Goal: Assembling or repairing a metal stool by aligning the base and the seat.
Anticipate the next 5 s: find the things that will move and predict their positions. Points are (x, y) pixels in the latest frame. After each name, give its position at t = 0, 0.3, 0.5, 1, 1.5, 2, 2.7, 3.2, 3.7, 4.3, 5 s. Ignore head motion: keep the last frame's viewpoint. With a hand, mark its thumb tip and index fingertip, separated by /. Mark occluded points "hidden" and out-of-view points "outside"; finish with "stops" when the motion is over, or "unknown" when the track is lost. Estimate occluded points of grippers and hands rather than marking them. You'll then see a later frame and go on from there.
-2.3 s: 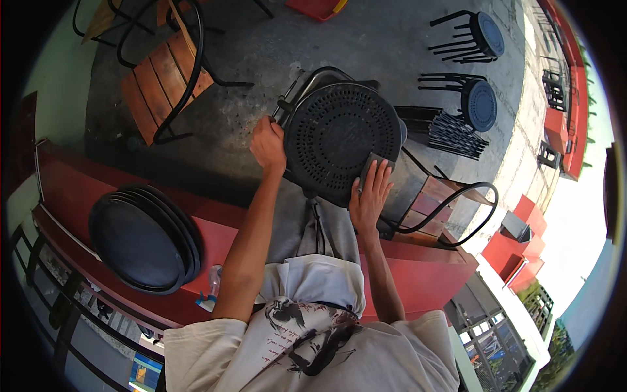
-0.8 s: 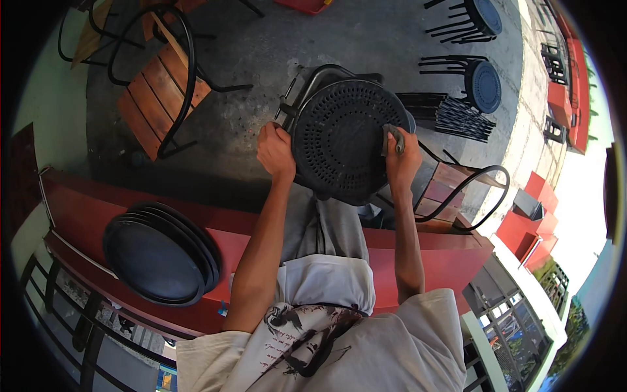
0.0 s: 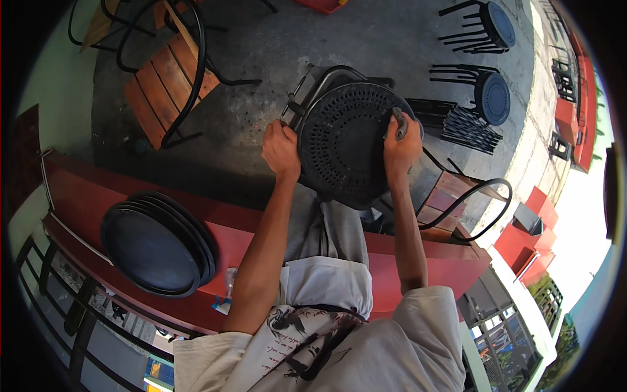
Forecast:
grey cleaning cloth: (400, 124) (375, 132) (395, 122) (359, 102) (352, 102) (317, 133) (320, 182) (329, 192) (358, 197) (394, 180) (389, 139)
right hand: (359, 146)/(364, 135) (351, 143)/(354, 133) (365, 127)/(369, 117) (348, 106)/(354, 94) (334, 114)/(336, 103) (317, 138)/(315, 123) (325, 182)/(320, 168) (334, 195)/(330, 181) (358, 198)/(360, 188) (394, 177)/(402, 170) (397, 141)/(401, 123)

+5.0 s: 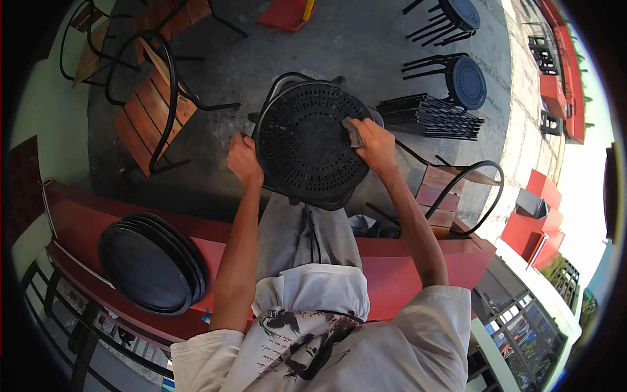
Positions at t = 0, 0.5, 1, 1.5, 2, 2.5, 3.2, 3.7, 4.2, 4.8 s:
black stool with perforated round seat: (315, 140) (312, 139) (313, 138) (314, 140) (319, 142) (318, 137) (311, 140) (313, 148) stops
grey cleaning cloth: (352, 132) (352, 109) (347, 88) (319, 87) (372, 81) (389, 133) (315, 87) (305, 94) (287, 111) (269, 114)
left hand: (245, 135)/(245, 138) (250, 136)/(248, 139) (252, 135)/(250, 138) (256, 135)/(253, 137) (256, 136)/(254, 136) (243, 138)/(255, 136) (254, 139)/(267, 136) (258, 138)/(272, 139) (261, 156)/(278, 145) (302, 196)/(296, 189)
right hand: (361, 134)/(360, 114) (353, 106)/(354, 96) (337, 93)/(339, 83) (312, 97)/(312, 82) (366, 81)/(369, 72) (397, 131)/(391, 131) (324, 92)/(319, 73) (305, 98)/(307, 88) (285, 114)/(285, 106) (287, 123)/(263, 109)

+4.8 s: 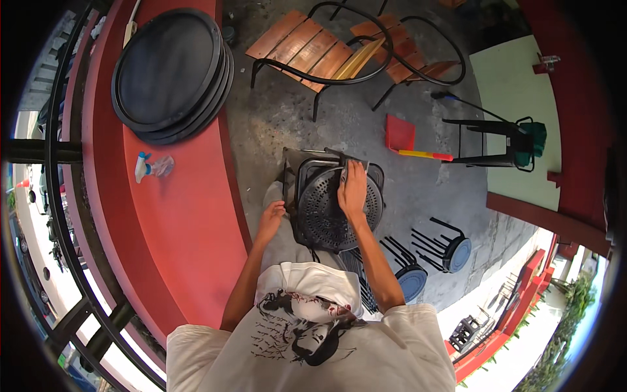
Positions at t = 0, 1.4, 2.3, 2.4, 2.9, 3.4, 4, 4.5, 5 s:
black stool with perforated round seat: (335, 207) (348, 204) (347, 205) (347, 205) (347, 205) (345, 203) (341, 197) (338, 198) (360, 199)
grey cleaning cloth: (349, 166) (318, 181) (325, 254) (320, 243) (292, 220) (348, 244) (379, 203) (339, 256) (295, 248)
left hand: (284, 209)/(285, 201) (300, 201)/(300, 190) (289, 194)/(290, 187) (289, 193)/(289, 186) (287, 190)/(287, 183) (287, 198)/(283, 187) (285, 204)/(281, 195) (285, 203)/(282, 195) (319, 194)/(308, 188)
right hand: (345, 180)/(352, 161) (313, 206)/(309, 186) (332, 255)/(328, 250) (329, 243)/(330, 242) (303, 230)/(294, 223) (353, 240)/(344, 240) (384, 202)/(379, 205) (352, 260)/(350, 251) (307, 258)/(302, 247)

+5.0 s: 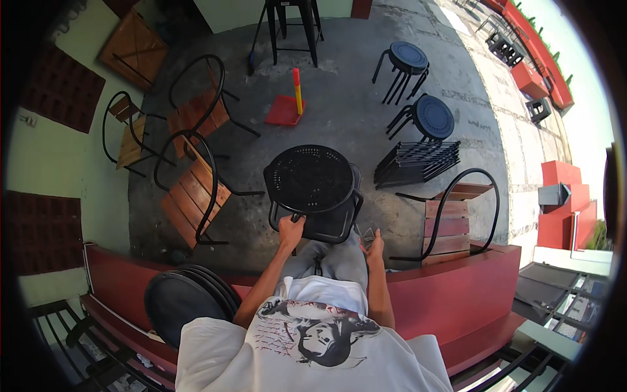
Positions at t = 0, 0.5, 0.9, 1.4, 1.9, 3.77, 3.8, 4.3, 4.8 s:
black stool with perforated round seat: (311, 179) (344, 144) (332, 124) (328, 180) (334, 199) (315, 194) stops
grey cleaning cloth: (367, 236) (373, 227) (415, 173) (450, 174) (281, 153) (371, 248) (371, 250) (382, 267) (386, 258)
left hand: (305, 214)/(300, 222) (319, 203)/(312, 210) (289, 217)/(278, 234) (319, 230)/(307, 240) (338, 235)/(329, 244) (323, 270)/(325, 261) (328, 266)/(330, 258) (379, 253)/(373, 245) (387, 244)/(383, 234)
right hand: (378, 227)/(368, 228) (383, 224)/(375, 219) (429, 181)/(422, 166) (456, 173)/(456, 152) (294, 154)/(288, 153) (379, 266)/(376, 235) (379, 269)/(377, 237) (383, 270)/(380, 253) (386, 261)/(382, 251)

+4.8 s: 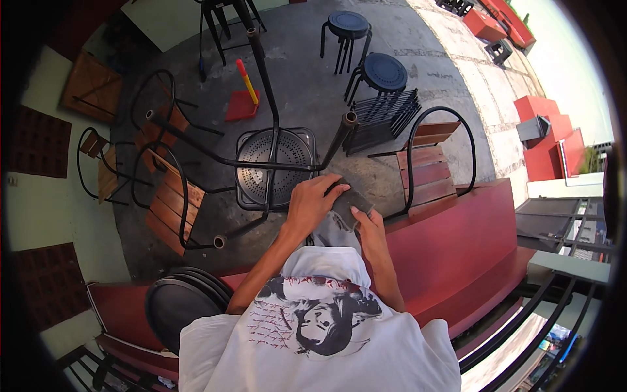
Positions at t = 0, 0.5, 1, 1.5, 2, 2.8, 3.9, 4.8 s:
grey cleaning cloth: (352, 205) (360, 199) (375, 206) (379, 203) (393, 189) (388, 188) (436, 167) (444, 144)
left hand: (344, 187)/(339, 178) (360, 196)/(361, 182) (365, 205)/(376, 181) (370, 206)/(374, 192) (381, 201)/(400, 178) (384, 184)/(385, 179) (443, 168)/(432, 167) (453, 145)/(442, 147)
right hand: (354, 209)/(348, 201) (362, 212)/(361, 203) (380, 206)/(380, 190) (392, 208)/(387, 201) (383, 197)/(381, 192) (384, 191)/(386, 187) (429, 148)/(434, 151) (440, 128)/(444, 138)

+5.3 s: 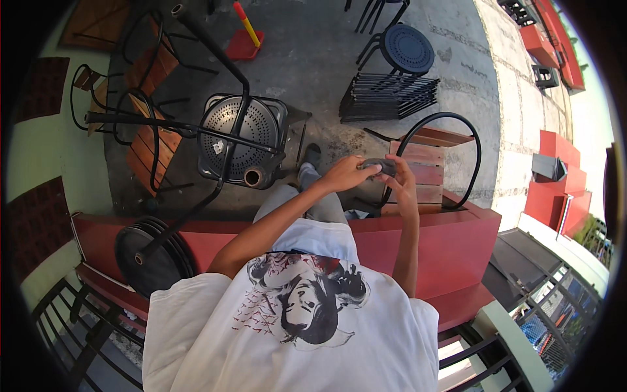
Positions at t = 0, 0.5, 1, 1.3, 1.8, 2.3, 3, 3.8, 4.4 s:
grey cleaning cloth: (378, 168) (363, 183) (348, 212) (328, 194) (340, 150) (252, 122) (241, 133) (217, 103) (222, 127)
left hand: (379, 173)/(369, 171) (358, 178)/(356, 171) (344, 207)/(345, 193) (309, 193)/(305, 173) (257, 173)/(247, 162) (236, 129)/(233, 124) (207, 143)/(217, 140) (191, 126)/(175, 129) (226, 120)/(215, 125)
right hand: (382, 175)/(384, 160) (374, 175)/(370, 167) (359, 214)/(339, 180) (342, 188)/(329, 171) (342, 144)/(334, 132) (247, 117)/(238, 116) (241, 125)/(231, 121) (221, 104)/(211, 111) (253, 143)/(216, 136)

